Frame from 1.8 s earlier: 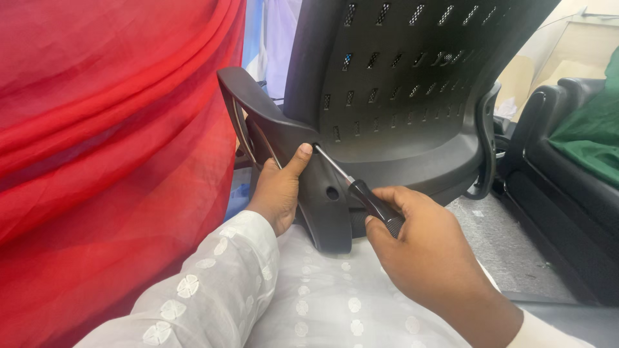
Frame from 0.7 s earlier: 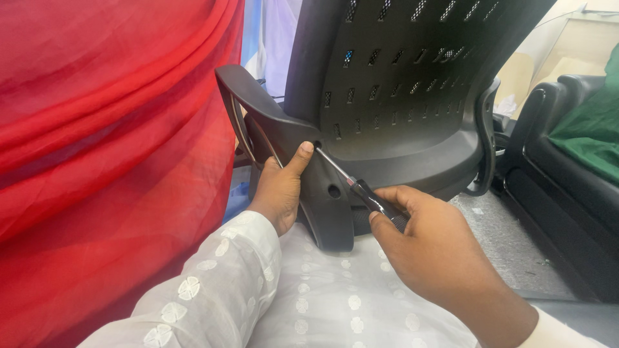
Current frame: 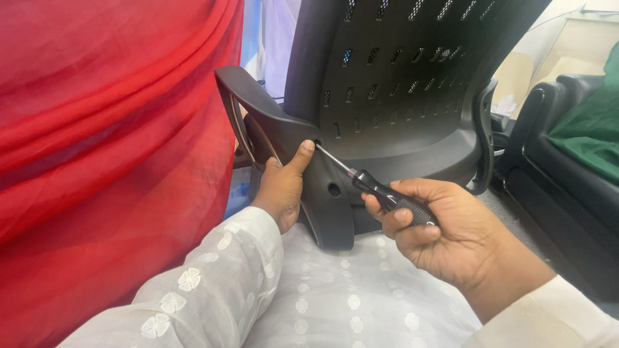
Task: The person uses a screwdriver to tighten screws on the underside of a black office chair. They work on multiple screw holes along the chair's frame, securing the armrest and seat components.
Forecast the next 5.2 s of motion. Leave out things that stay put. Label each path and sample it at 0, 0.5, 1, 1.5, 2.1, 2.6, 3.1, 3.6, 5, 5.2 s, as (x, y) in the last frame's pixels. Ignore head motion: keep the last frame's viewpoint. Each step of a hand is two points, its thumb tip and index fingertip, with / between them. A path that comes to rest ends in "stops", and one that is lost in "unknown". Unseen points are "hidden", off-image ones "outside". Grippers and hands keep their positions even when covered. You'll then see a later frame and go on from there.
black-handled screwdriver: (368, 183) (450, 219) (506, 238) (499, 242) (508, 229) (394, 211) (415, 215) (430, 184) (467, 246) (467, 242)
black office chair with slotted back: (387, 117) (385, 126) (389, 138) (408, 123) (384, 111) (359, 115) (356, 115) (337, 116) (330, 122) (334, 125)
left hand: (308, 142)/(288, 157) (346, 151)/(311, 173) (363, 89)/(353, 95) (325, 110)/(299, 118) (464, 206)/(458, 209) (302, 193)/(276, 148) (311, 219)/(291, 167) (415, 244)/(407, 216) (289, 123)/(284, 82) (315, 132)/(308, 89)
right hand: (393, 183)/(372, 193) (480, 232)/(461, 243) (499, 259)/(495, 250) (489, 268)/(491, 259) (494, 256)/(495, 237) (408, 235)/(410, 191) (426, 239)/(425, 197) (414, 201)/(414, 196) (447, 252)/(441, 258) (448, 248)/(439, 252)

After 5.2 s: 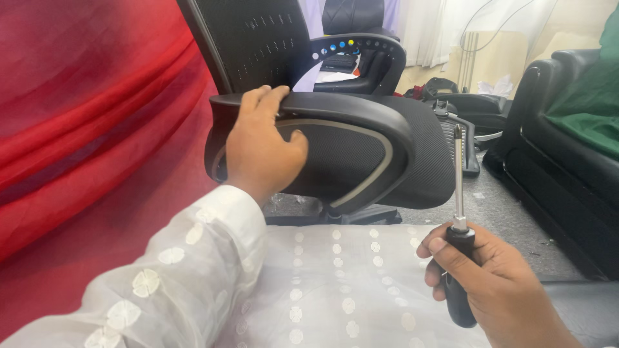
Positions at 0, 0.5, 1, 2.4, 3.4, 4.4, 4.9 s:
black-handled screwdriver: (460, 239) (453, 246) (446, 253) (425, 246) (386, 230) (363, 221) (356, 216)
black office chair with slotted back: (314, 126) (311, 118) (321, 116) (339, 117) (362, 114) (356, 121) (355, 120)
left hand: (295, 134)/(285, 90) (399, 154)/(407, 152) (340, 199)/(308, 164) (234, 136)/(233, 140) (278, 157)/(251, 170) (267, 158)/(268, 164) (267, 157)/(268, 164)
right hand: (441, 246)/(432, 250) (434, 256)/(427, 262) (424, 262)/(426, 267) (440, 258)/(429, 249) (411, 266)/(409, 240) (375, 251)/(381, 222) (382, 240)/(376, 226)

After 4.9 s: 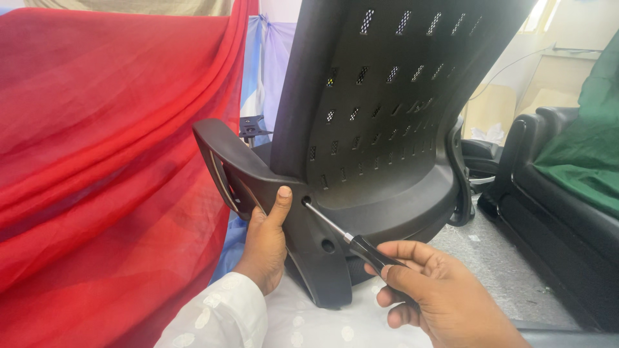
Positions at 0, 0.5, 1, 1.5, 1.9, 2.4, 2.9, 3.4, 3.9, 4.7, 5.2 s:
black-handled screwdriver: (362, 247) (364, 242) (364, 239) (364, 231) (360, 230) (359, 227) (353, 233) (351, 232) (350, 229) (359, 223) (359, 227)
left hand: (283, 189)/(279, 195) (286, 189)/(273, 195) (285, 188)/(280, 190) (286, 187)/(280, 200) (286, 185)/(281, 196) (312, 145)/(289, 145) (310, 144)/(280, 144) (310, 144)/(276, 147) (308, 147)/(275, 152) (308, 145)/(272, 156) (309, 143)/(268, 151)
right hand: (386, 271)/(380, 257) (390, 267)/(383, 258) (398, 260)/(379, 242) (388, 273)/(370, 234) (394, 266)/(368, 224) (399, 231)/(366, 243) (368, 263)/(356, 234) (372, 265)/(357, 234) (376, 234)/(353, 245) (388, 242)/(381, 212) (376, 249)/(368, 231)

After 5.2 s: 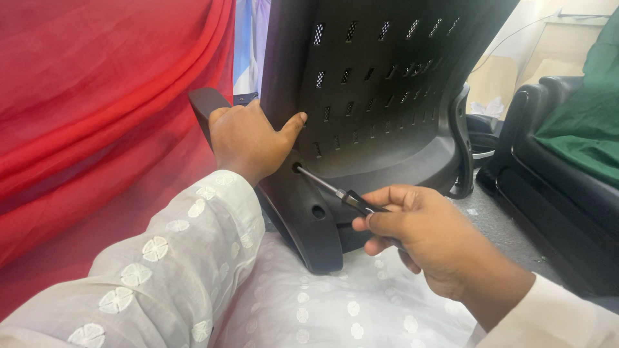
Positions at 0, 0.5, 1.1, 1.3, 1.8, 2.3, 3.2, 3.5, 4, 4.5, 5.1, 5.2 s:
left hand: (303, 117)/(260, 127) (301, 130)/(270, 122) (295, 147)/(279, 123) (295, 160)/(278, 124) (296, 172)/(256, 125) (299, 171)/(257, 128) (297, 171)/(256, 125) (298, 172)/(253, 127) (300, 172)/(259, 127) (294, 179)/(262, 129) (293, 178)/(264, 123) (292, 177)/(264, 124)
right hand: (372, 223)/(365, 206) (375, 224)/(365, 190) (381, 223)/(370, 188) (381, 241)/(366, 203) (387, 213)/(365, 223) (384, 238)/(373, 205) (372, 237)/(366, 201) (380, 228)/(361, 209) (373, 240)/(366, 212) (382, 241)/(377, 201) (380, 229)/(370, 200) (378, 225)/(359, 200)

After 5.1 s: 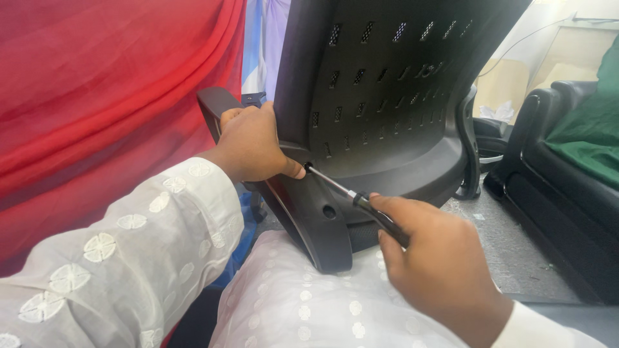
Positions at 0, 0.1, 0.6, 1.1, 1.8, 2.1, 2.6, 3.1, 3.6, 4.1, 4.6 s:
right hand: (387, 231)/(377, 201) (385, 227)/(367, 200) (406, 220)/(391, 210) (388, 225)/(373, 201) (400, 209)/(382, 212) (387, 219)/(365, 197) (401, 208)/(390, 189) (393, 230)/(366, 195) (394, 225)/(389, 200) (376, 231)/(371, 217) (383, 236)/(368, 202)

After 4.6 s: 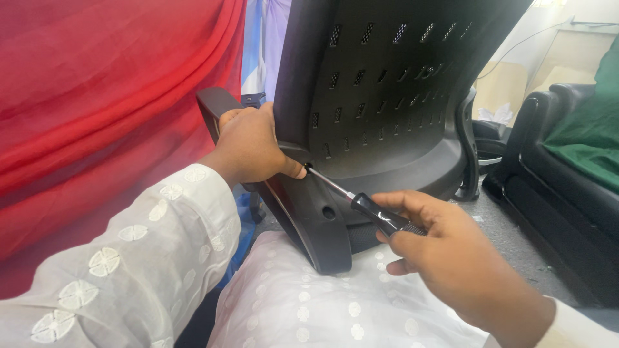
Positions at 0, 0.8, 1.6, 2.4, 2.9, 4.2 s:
right hand: (383, 236)/(367, 202) (391, 242)/(368, 205) (382, 211)/(370, 227) (401, 236)/(407, 201) (391, 232)/(384, 220) (386, 234)/(374, 201)

